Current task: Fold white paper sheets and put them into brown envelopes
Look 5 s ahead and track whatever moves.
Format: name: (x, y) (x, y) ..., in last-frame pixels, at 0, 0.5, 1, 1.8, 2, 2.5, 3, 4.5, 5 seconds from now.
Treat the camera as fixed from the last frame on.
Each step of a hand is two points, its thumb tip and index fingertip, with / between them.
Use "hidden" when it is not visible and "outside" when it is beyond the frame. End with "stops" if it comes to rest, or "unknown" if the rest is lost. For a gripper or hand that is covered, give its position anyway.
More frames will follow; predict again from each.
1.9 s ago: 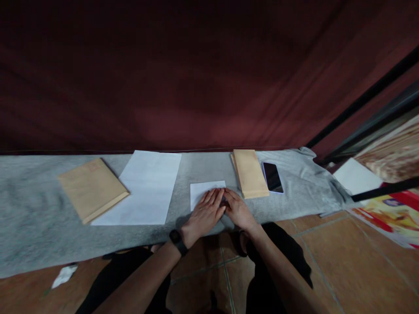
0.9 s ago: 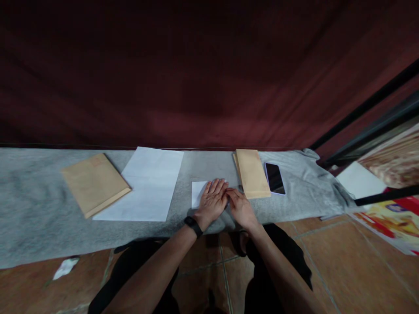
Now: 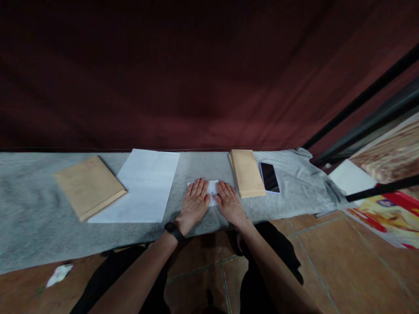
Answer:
folded white paper sheet: (206, 194) (206, 194) (205, 194) (205, 194) (205, 194) (206, 193) (211, 184) (208, 192) (208, 196)
left hand: (207, 196)/(208, 183) (203, 199)/(197, 184) (196, 200)/(192, 184) (212, 219)/(214, 201) (212, 220)/(214, 202) (212, 220)/(214, 201) (210, 204)/(211, 189) (213, 204)/(209, 188) (212, 211)/(209, 194)
right hand: (217, 197)/(217, 185) (215, 198)/(217, 184) (215, 199)/(219, 184) (219, 198)/(223, 185) (221, 198)/(223, 187) (224, 194)/(223, 188) (230, 189)/(226, 187) (212, 202)/(211, 190) (216, 201)/(216, 188)

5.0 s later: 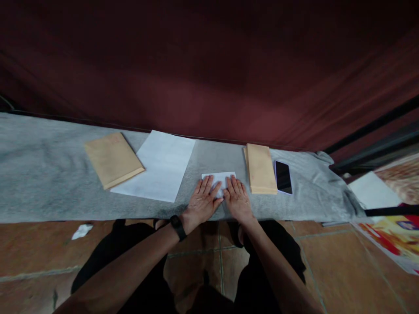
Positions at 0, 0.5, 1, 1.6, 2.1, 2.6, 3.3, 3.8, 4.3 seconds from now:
left hand: (221, 200)/(220, 184) (217, 197)/(214, 180) (218, 197)/(213, 180) (218, 197)/(213, 180) (216, 198)/(210, 181) (200, 177)/(199, 163) (202, 186)/(208, 176) (218, 205)/(222, 191) (217, 205)/(217, 188)
right hand: (226, 192)/(227, 179) (226, 192)/(232, 179) (229, 193)/(237, 181) (232, 193)/(239, 182) (229, 187)/(233, 183) (229, 180)/(230, 182) (230, 181)/(232, 181) (227, 185)/(228, 172) (221, 190)/(221, 177)

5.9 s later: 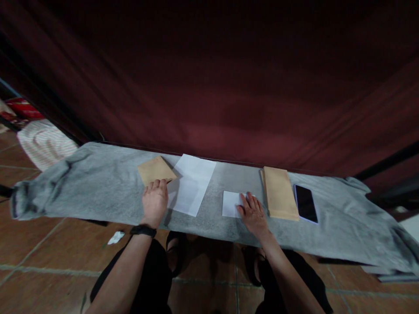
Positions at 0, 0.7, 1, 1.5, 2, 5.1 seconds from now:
folded white paper sheet: (238, 205) (239, 205) (239, 204) (242, 205) (246, 196) (246, 196)
brown envelope: (157, 173) (149, 170) (146, 170) (195, 191) (215, 194) (226, 208)
brown envelope: hidden (158, 165) (158, 178) stops
left hand: (165, 187)/(166, 186) (159, 185)/(153, 190) (152, 184)/(147, 189) (211, 202)/(218, 199) (239, 224)/(245, 196) (219, 218)/(235, 198)
right hand: (239, 207)/(242, 196) (240, 207)/(242, 196) (240, 207)/(242, 196) (231, 205)/(227, 195) (240, 203)/(236, 200) (250, 201)/(246, 201)

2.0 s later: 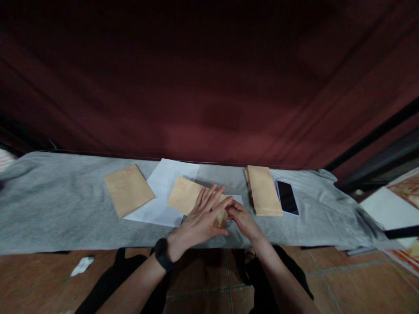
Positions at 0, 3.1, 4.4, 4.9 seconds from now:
folded white paper sheet: (234, 202) (234, 202) (229, 205) (238, 194)
brown envelope: (198, 202) (212, 215) (190, 204) (189, 200)
left hand: (226, 230)/(230, 199) (205, 227)/(220, 203) (186, 221)/(193, 190) (187, 216)/(191, 187)
right hand: (226, 207)/(222, 204) (236, 203)/(232, 204) (241, 208)/(243, 210) (250, 200)/(253, 201)

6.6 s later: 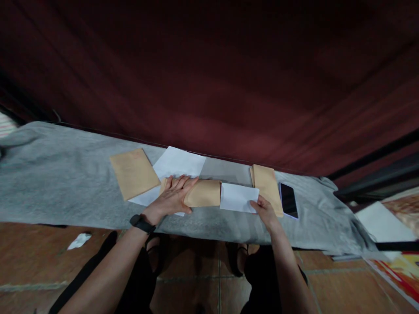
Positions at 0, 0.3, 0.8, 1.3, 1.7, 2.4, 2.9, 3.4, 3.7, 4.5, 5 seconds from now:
folded white paper sheet: (240, 198) (241, 198) (240, 197) (241, 197) (241, 195) (238, 195) (235, 191) (233, 199) (230, 199) hidden hidden
brown envelope: (191, 192) (193, 194) (194, 194) (196, 194) (197, 195) (191, 190) (191, 190) (192, 191) (200, 193) (210, 196) (211, 195)
left hand: (189, 208)/(196, 179) (190, 210)/(199, 181) (192, 211)/(200, 180) (194, 211)/(203, 181) (194, 213)/(203, 183) (188, 206)/(196, 179) (189, 206)/(195, 178) (190, 208)/(198, 179) (197, 210)/(206, 181) (207, 212)/(216, 184) (208, 211)/(217, 183)
right hand: (250, 200)/(248, 198) (252, 200)/(250, 199) (252, 199)/(252, 200) (254, 197)/(253, 200) (255, 195)/(255, 196) (251, 198)/(252, 200) (244, 199)/(246, 198) (242, 206)/(242, 205) (237, 201)/(234, 202) (232, 203)/(230, 207) (234, 204)/(233, 196)

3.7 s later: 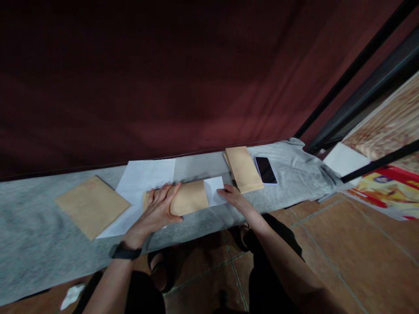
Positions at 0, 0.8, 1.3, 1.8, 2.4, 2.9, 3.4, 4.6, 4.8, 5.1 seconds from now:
brown envelope: (176, 199) (188, 198) (188, 196) (197, 185) (200, 179) (195, 183) (197, 188) stops
left hand: (180, 216)/(179, 185) (190, 214)/(189, 184) (190, 213)/(189, 182) (191, 201)/(181, 176) (206, 197)/(203, 194) (196, 199)/(194, 195) (188, 201)/(186, 197) (208, 189)/(210, 179) (210, 198)/(211, 185) (213, 214)/(213, 198)
right hand: (217, 191)/(215, 193) (213, 195)/(211, 200) (214, 196)/(212, 188) (218, 192)/(217, 189) (213, 198)/(212, 193) (216, 195)/(217, 193) (206, 205)/(202, 193) (218, 195)/(207, 193) (219, 192)/(209, 192) (218, 192)/(209, 190)

